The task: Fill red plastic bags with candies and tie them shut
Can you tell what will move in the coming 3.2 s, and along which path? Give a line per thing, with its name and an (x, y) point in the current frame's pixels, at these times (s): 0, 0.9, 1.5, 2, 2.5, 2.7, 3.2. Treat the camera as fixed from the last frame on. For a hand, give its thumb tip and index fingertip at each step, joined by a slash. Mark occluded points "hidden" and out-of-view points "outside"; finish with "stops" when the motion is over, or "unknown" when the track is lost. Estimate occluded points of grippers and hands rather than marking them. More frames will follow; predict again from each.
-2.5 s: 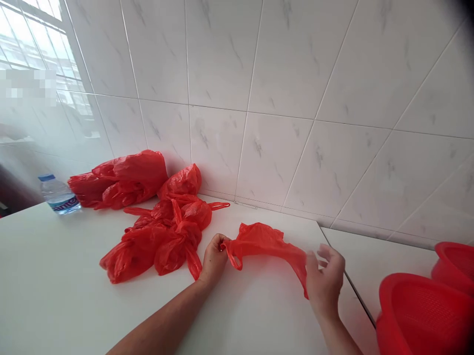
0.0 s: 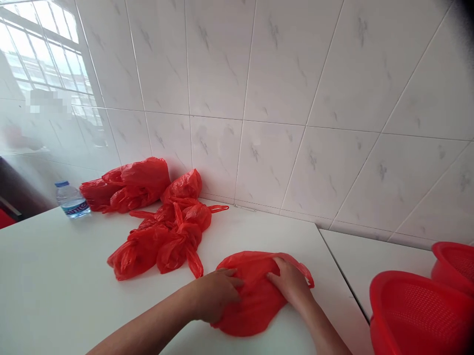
red plastic bag: (253, 293) (253, 280) (254, 287) (257, 289) (256, 279) (261, 280) (261, 268)
left hand: (218, 313)/(237, 319) (224, 289)/(228, 282) (236, 261)/(247, 261) (222, 265)/(232, 257) (227, 256)/(228, 250) (246, 297)/(247, 273) (234, 277)/(244, 285)
right hand: (271, 273)/(268, 266) (266, 280)/(262, 266) (262, 280)/(256, 267) (286, 251)/(277, 257) (296, 248)/(286, 241) (292, 248)/(282, 240) (286, 252)/(283, 258)

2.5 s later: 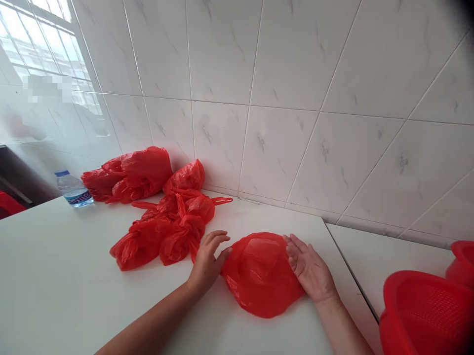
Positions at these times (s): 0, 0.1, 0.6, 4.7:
red plastic bag: (261, 274) (267, 275) (266, 263) (263, 267)
red perforated basket: (428, 316) (428, 316) (428, 316) (359, 247)
left hand: (231, 251)/(233, 244) (251, 293)/(252, 269) (239, 272)/(249, 280) (226, 263)/(235, 269)
right hand: (304, 243)/(293, 235) (299, 244)/(289, 235) (293, 248)/(289, 253) (387, 294)/(369, 286)

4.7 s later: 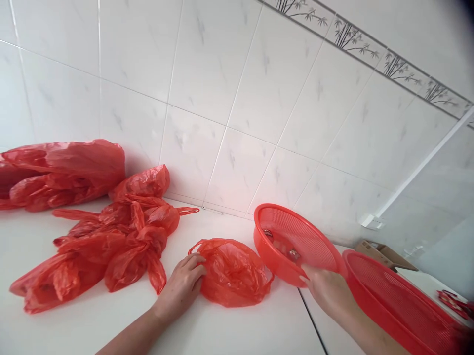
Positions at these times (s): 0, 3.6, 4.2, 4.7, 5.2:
red perforated basket: (296, 247) (326, 281) stops
silver and dark red wrapped candies: (285, 248) hidden hidden (303, 241) (234, 262)
left hand: (194, 275)/(204, 280) (204, 268)/(204, 250) stops

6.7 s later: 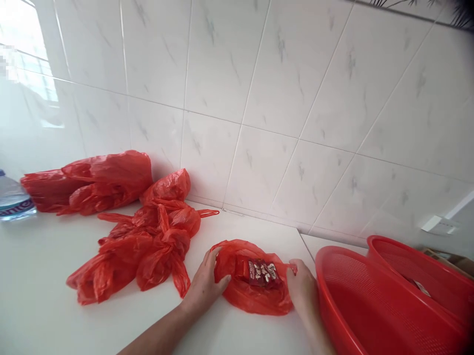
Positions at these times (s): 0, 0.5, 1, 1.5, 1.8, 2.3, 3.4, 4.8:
red plastic bag: (253, 279) (265, 265) (275, 284) (272, 298) (273, 295) (269, 297) (263, 300) (142, 241)
left hand: (224, 274)/(224, 247) (221, 223)/(218, 210) (250, 237)/(258, 216) (261, 260)/(268, 249) (254, 241)/(257, 249) (253, 247)/(257, 252) (252, 305)/(268, 268) (188, 253)/(203, 226)
right hand: (291, 267)/(288, 263) (323, 222)/(315, 222) (294, 232)/(273, 220) (267, 233)/(267, 257) (282, 237)/(260, 248) (271, 244)/(257, 234) (264, 247)/(260, 252) (263, 248)/(260, 247)

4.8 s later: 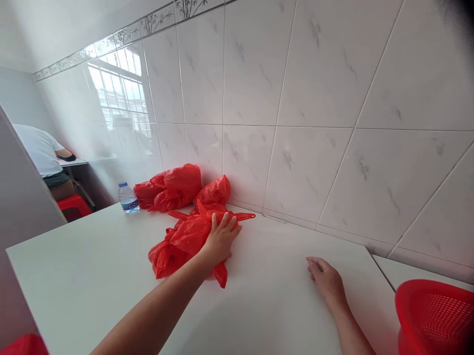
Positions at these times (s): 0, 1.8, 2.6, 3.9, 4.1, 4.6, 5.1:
red plastic bag: (193, 235) (147, 231) stops
bundle of red plastic bags: (178, 186) hidden (209, 153) (262, 224) (264, 226) (269, 230) (264, 224)
tied red plastic bag: (221, 221) (196, 226) stops
right hand: (309, 262)/(306, 261) (309, 262)/(309, 263) (308, 260)/(307, 262) (270, 265)/(266, 250) (263, 271)/(264, 237) (265, 265)/(255, 257) (268, 273)/(257, 272)

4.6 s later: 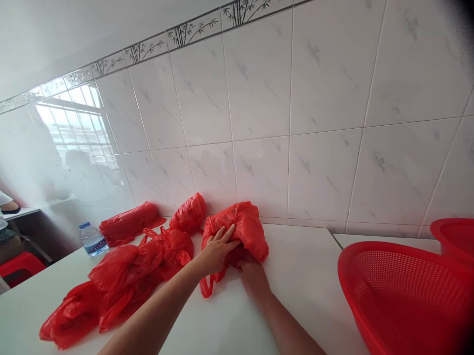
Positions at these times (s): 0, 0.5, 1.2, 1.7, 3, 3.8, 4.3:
bundle of red plastic bags: (236, 235) (232, 230) (224, 224) (219, 229) (232, 226) (211, 218) (211, 219)
empty red plastic bag: hidden hidden hidden hidden hidden (295, 269) (302, 255)
left hand: (221, 259)/(242, 239) (218, 248)/(236, 233) (205, 236)/(210, 229) (206, 251)/(208, 245) (245, 248)/(247, 248) (228, 232)/(228, 227) (267, 267)/(275, 249)
right hand: (244, 270)/(234, 265) (247, 277)/(238, 279) (274, 294)/(271, 300) (257, 299)/(251, 285) (236, 275)/(239, 275) (327, 289)/(327, 289) (325, 275)/(332, 285)

